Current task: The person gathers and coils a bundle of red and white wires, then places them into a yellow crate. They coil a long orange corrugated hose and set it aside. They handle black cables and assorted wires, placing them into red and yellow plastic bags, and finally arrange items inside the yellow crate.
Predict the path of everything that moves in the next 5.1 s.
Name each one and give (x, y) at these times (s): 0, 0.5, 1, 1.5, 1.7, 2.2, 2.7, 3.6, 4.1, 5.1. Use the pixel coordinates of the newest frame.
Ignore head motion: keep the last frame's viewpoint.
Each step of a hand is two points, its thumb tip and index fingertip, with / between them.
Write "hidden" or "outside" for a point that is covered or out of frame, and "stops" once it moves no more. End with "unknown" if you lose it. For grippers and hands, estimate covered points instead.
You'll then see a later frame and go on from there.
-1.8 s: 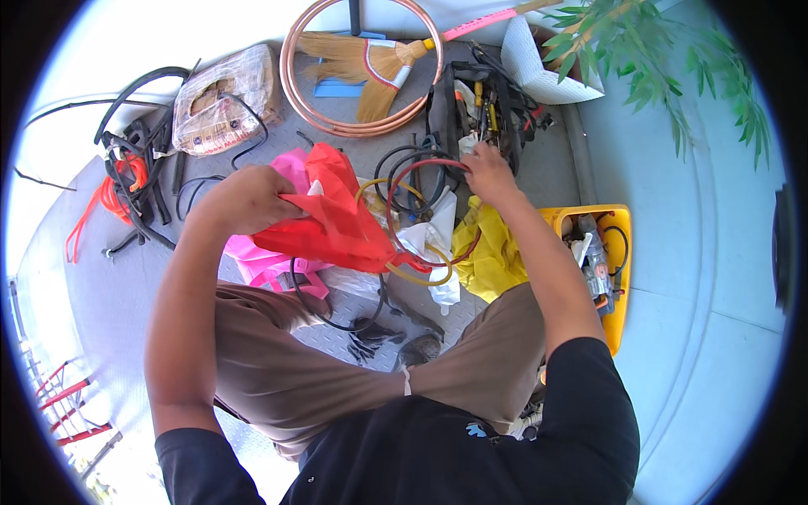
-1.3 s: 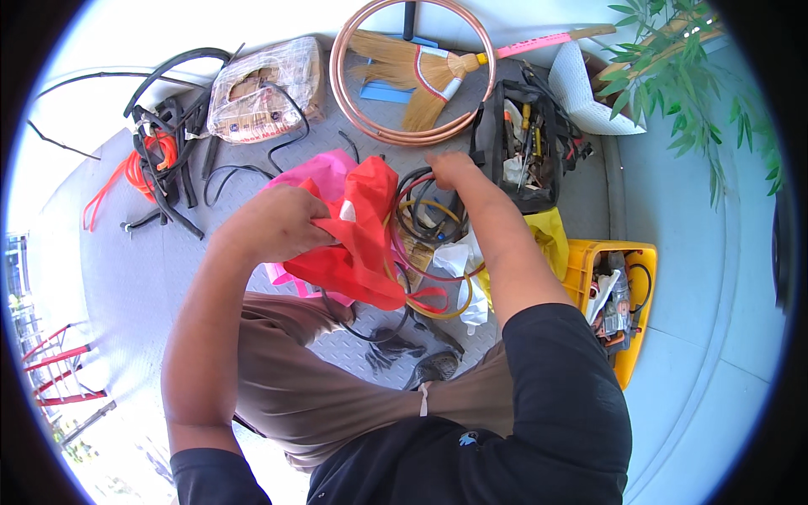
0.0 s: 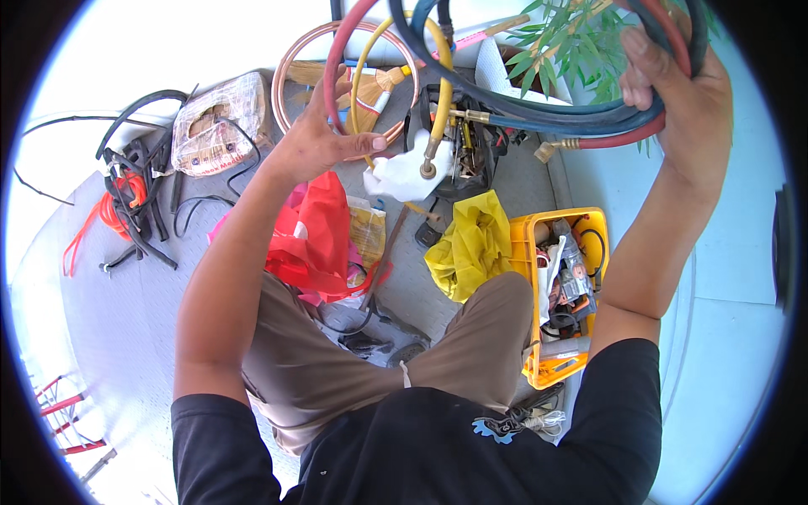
red tote bag: (313, 240) (313, 240) (313, 240) (313, 240) (313, 240) (313, 240) (313, 240) (381, 185) (340, 168) (327, 207)
bundle of red, yellow and blue hoses: (518, 76) (519, 81) (435, 218) (566, 116) (545, 80) (425, 71) (358, 106) (320, 308) (402, 151) (513, 276)
white plastic sheet: (409, 172) (407, 181) (407, 266) stops
left hand: (385, 147)/(339, 66) (392, 146)/(379, 108) (405, 148)/(404, 154) (322, 132)/(318, 129) (362, 167)/(349, 153) (380, 110)/(383, 90) (377, 191)/(380, 157) (321, 213)/(319, 203) (322, 182)/(298, 178) (295, 233)/(295, 230)
right hand: (627, 36)/outside (715, 77)/(676, 29) (475, 213)/(468, 186) (661, 167)/(647, 120) (651, 123)/(639, 87) (484, 124)/(470, 108) (419, 120)/(413, 106) (353, 241)/(322, 221) (446, 157)/(446, 154) (573, 306)/(567, 288)

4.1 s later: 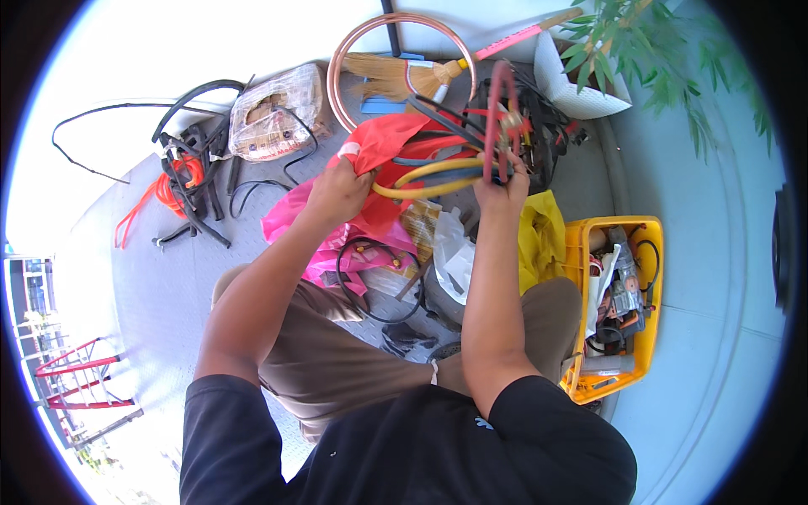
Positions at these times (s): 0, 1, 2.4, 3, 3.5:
red tote bag: (389, 158) (381, 197) (358, 201) (359, 221) (347, 217)
bundle of red, yellow and blue hoses: (457, 145) (559, 282) (449, 194) (416, 209) (357, 269)
left hand: (375, 172)/(352, 167) (348, 221)/(349, 218) (341, 259)/(341, 245) (341, 203)/(339, 189) (352, 182)/(336, 182)
right hand: (502, 153)/(502, 150) (617, 321)/(613, 300) (479, 184)/(490, 178) (448, 215)/(457, 204) (365, 271)/(369, 229)

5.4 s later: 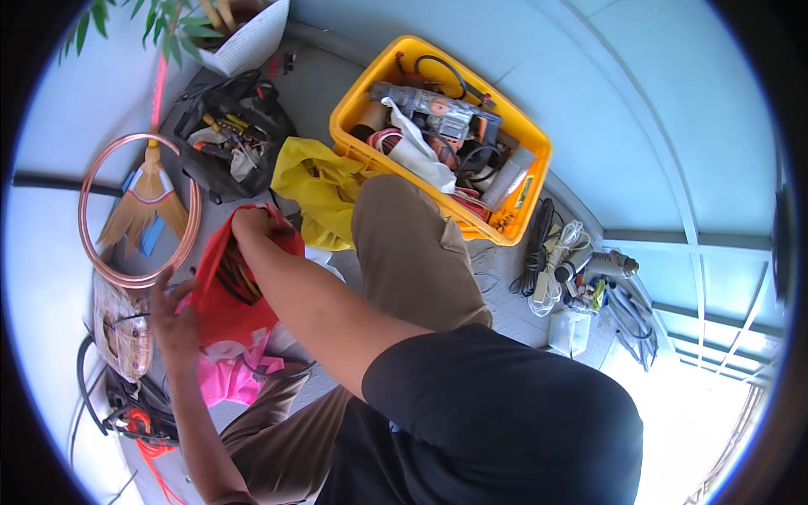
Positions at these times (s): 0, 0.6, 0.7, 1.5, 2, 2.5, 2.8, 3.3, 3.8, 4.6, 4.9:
red tote bag: (240, 284) (270, 267) (269, 276) (170, 282) (155, 290) (155, 290) (155, 290) (166, 281) (141, 284) (256, 251) (256, 251)
bundle of red, yellow and blue hoses: (240, 271) (286, 270) (285, 277) hidden hidden hidden hidden hidden hidden hidden hidden
short black hose coil: (281, 344) (281, 344) (281, 344) (281, 344) (275, 345) (207, 326) (231, 314) (198, 320) (196, 258) hidden hidden
white plastic bag with roll: (414, 149) (414, 149) (414, 149) (414, 149) (414, 149) (414, 149) (414, 149) (414, 149) (414, 149) (414, 149) (426, 162)
left hand: (192, 316)/(175, 274) (231, 305)/(198, 279) (220, 308)/(191, 290) (151, 338)/(166, 358) (152, 337)/(135, 329) (187, 308)/(189, 298) (205, 312)/(204, 290) (133, 255)/(138, 257) (99, 264)/(106, 258) (229, 184)/(234, 158) (425, 183)/(443, 168)
right hand: (235, 215)/(246, 218) (351, 276)/(350, 271) (344, 279)/(343, 276) (271, 300)/(269, 291) (265, 306)/(257, 304) (218, 278)/(218, 281) (221, 281)/(224, 286) (215, 254)/(212, 266) (199, 266)/(197, 255) (540, 153)/(556, 149) (527, 166)/(533, 171)

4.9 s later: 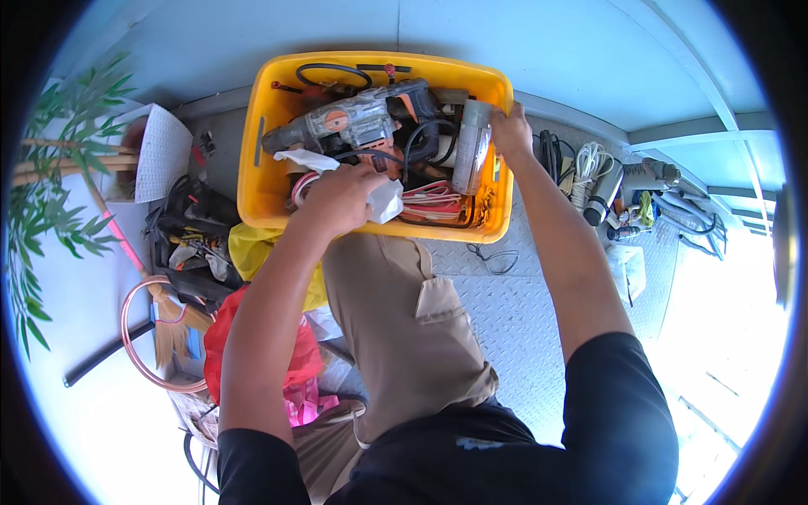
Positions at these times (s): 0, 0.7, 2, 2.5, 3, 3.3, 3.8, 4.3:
clear plastic cup: (472, 146) (472, 146) (539, 196) stops
gray and orange rotary hammer: (360, 124) (360, 124) (360, 124) (360, 124) (356, 124) (418, 64) (425, 81) (430, 85)
red and white wire bundle: (427, 202) (383, 206) (400, 202) (400, 202) (400, 202) (400, 202) (400, 202) (392, 211)
white plastic bag with roll: (360, 187) (288, 179) (301, 176) stops
left hand: (370, 209)/(383, 181) (316, 199)/(321, 188) (376, 190)/(361, 201) (377, 187)/(365, 195) (383, 193)/(370, 205) (388, 197)/(375, 208) (377, 200)/(366, 209) (355, 219)/(367, 185)
right hand: (495, 111)/(508, 110) (497, 111)/(506, 112) (533, 201)/(562, 182) (473, 136)/(482, 114) (400, 107)/(414, 94) (492, 49)/(505, 38) (463, 52)/(488, 32) (486, 71)/(510, 53)

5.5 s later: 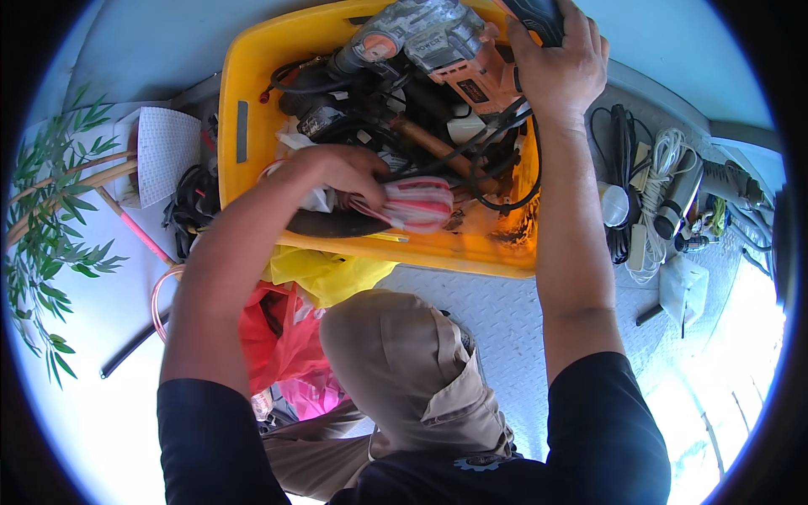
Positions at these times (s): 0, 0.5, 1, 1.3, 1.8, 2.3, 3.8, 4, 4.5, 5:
gray and orange rotary hammer: (444, 43) (443, 48) (444, 47) (443, 44) (439, 38) (448, 34) (423, 178) (422, 179) (394, 217) (376, 211)
red and white wire bundle: (407, 203) (378, 142) (378, 142) (356, 160) (387, 110) stops
white plastic bag with roll: (309, 183) (298, 158) (297, 177) stops
left hand: (376, 202)/(381, 176) (318, 91)/(318, 112) (478, 220)/(463, 214) (435, 156)/(437, 152) (415, 203)/(430, 187) (383, 235)/(372, 204) (393, 215)/(376, 149) (409, 197)/(421, 139) (361, 238)/(364, 213) (367, 235)/(336, 196)
right hand: (525, 24)/outside (526, 22)/outside (519, 22)/outside (518, 26)/(554, 0) (509, 28)/outside (489, 29)/(529, 5) (504, 87)/(524, 78) (508, 51)/(518, 52) (480, 59)/(482, 76) (461, 85)/(482, 81)

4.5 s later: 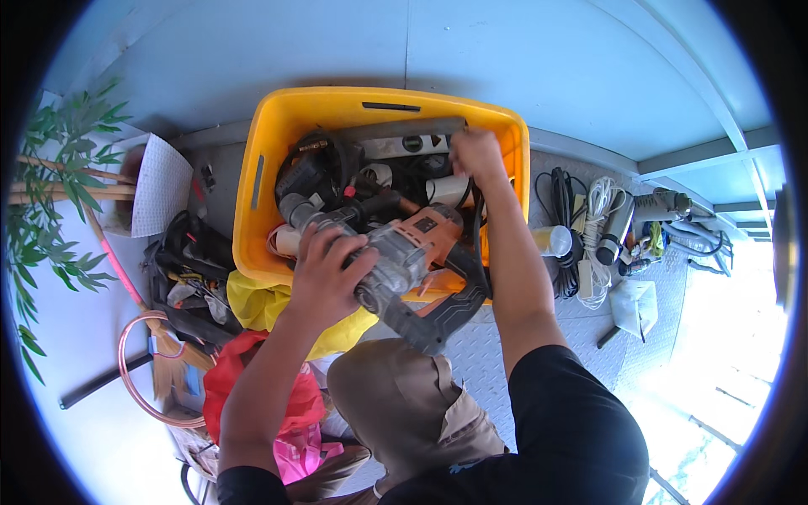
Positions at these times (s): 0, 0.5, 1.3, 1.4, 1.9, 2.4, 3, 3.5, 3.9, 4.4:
red tote bag: (259, 385) (259, 385) (259, 385) (259, 385) (259, 385) (264, 384) (266, 420) (258, 425) stops
gray and orange rotary hammer: (398, 259) (383, 253) (412, 234) (415, 194) (424, 234) (397, 247) stops
manifold pressure gauge: hidden (461, 160) (578, 182) (576, 196) (504, 210) (260, 353) hidden hidden hidden hidden
black tool bag: (192, 280) (192, 280) (192, 280) (192, 280) (192, 280) (192, 280) (192, 280) (204, 288) (218, 318) (228, 315)
left hand: (365, 281)/(375, 255) (371, 277)/(349, 242) (380, 252)/(372, 217) (400, 225)/(377, 191) (409, 270)/(402, 254) (221, 402)/(213, 404) (249, 458)/(261, 461) (216, 363)/(210, 351) (233, 371)/(228, 366) (232, 378)/(230, 373)
right hand: (453, 140)/(453, 154) (434, 162)/(449, 159) (595, 200)/(591, 173) (593, 212)/(590, 191) (529, 234)/(514, 176) (263, 350)/(251, 339) (307, 411)/(306, 407) (239, 269)/(245, 256) (250, 289)/(267, 279) (231, 325)/(212, 297)

